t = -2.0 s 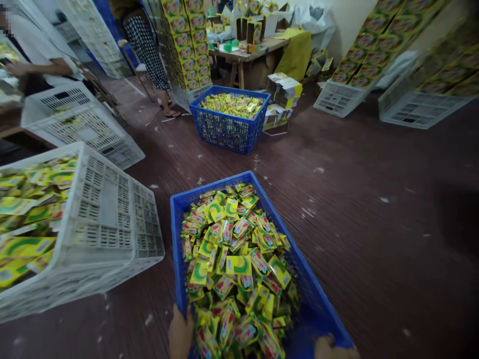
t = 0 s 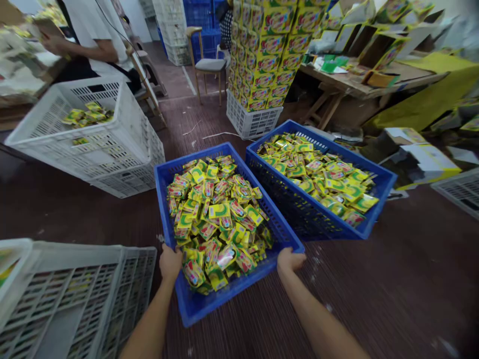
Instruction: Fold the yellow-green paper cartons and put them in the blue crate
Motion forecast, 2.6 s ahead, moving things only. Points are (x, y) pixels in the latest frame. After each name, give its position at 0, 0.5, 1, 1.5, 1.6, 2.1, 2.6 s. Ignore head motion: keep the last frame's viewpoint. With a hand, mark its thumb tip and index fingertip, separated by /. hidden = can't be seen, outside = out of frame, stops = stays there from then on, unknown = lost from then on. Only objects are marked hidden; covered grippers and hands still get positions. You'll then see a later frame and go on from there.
blue plastic crate: (223, 227) (207, 178) (196, 143) (193, 117) (192, 113) (189, 94) (187, 78)
pile of yellow-green paper cartons: (217, 219) (202, 174) (193, 140) (191, 115) (190, 111) (188, 93) (185, 77)
left hand: (178, 246)/(170, 248) (169, 185)/(164, 188) (166, 146)/(161, 149) (169, 120)/(165, 122) (169, 116)/(165, 118) (170, 96)/(166, 99) (169, 79)/(167, 81)
right hand: (292, 249)/(299, 254) (257, 190)/(257, 196) (235, 155)/(235, 162) (227, 125)/(228, 130) (225, 120)/(226, 125) (217, 100)/(219, 104) (209, 82)/(210, 87)

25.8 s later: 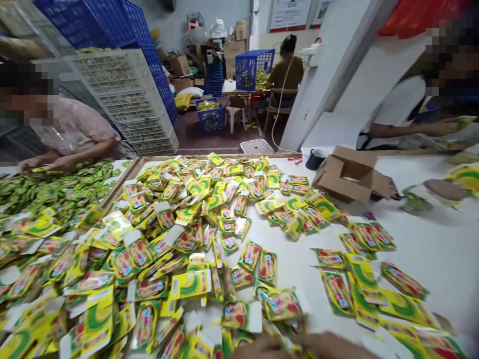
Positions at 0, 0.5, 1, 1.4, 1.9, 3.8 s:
pile of yellow-green paper cartons: (202, 244) (194, 236) (216, 286) (226, 341) outside outside

